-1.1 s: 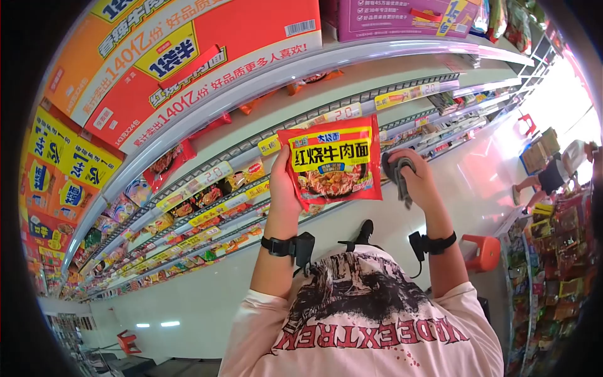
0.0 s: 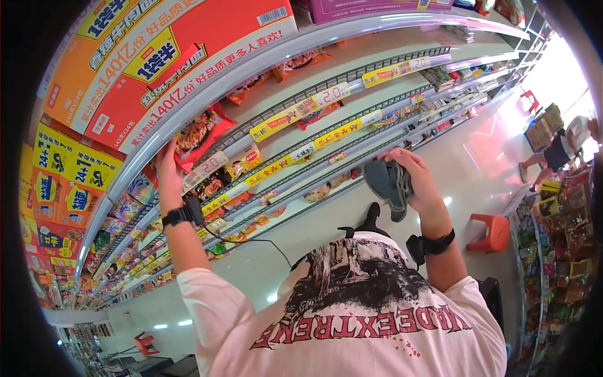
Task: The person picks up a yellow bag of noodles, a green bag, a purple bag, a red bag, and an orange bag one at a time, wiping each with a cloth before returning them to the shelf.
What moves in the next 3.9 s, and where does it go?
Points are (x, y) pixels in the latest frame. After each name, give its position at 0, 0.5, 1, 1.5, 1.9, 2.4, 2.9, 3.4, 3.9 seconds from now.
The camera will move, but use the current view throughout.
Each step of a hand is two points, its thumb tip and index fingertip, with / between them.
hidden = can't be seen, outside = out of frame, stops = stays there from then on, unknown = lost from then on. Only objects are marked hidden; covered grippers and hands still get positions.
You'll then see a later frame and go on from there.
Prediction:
orange noodle bag: (245, 89) (245, 89) (245, 89) (248, 88) (243, 126) (384, 200) (482, 223) (502, 236) (488, 243)
gray cloth: (388, 185) (393, 192) (380, 194) (406, 213) (399, 223) (442, 219) (519, 239) (524, 244) (516, 246)
left hand: (174, 139)/(171, 135) (176, 129)/(161, 127) (242, 92)/(221, 82) (221, 81)/(217, 82) (215, 149)/(218, 145) (357, 222)/(345, 201) (467, 225)/(464, 227) (505, 243)/(501, 216) (488, 249)/(487, 232)
right hand: (396, 154)/(389, 161) (396, 163)/(389, 169) (376, 169)/(368, 176) (406, 188)/(395, 189) (397, 198)/(386, 199) (426, 207)/(414, 200) (513, 234)/(505, 227) (518, 243)/(514, 236) (510, 246)/(509, 234)

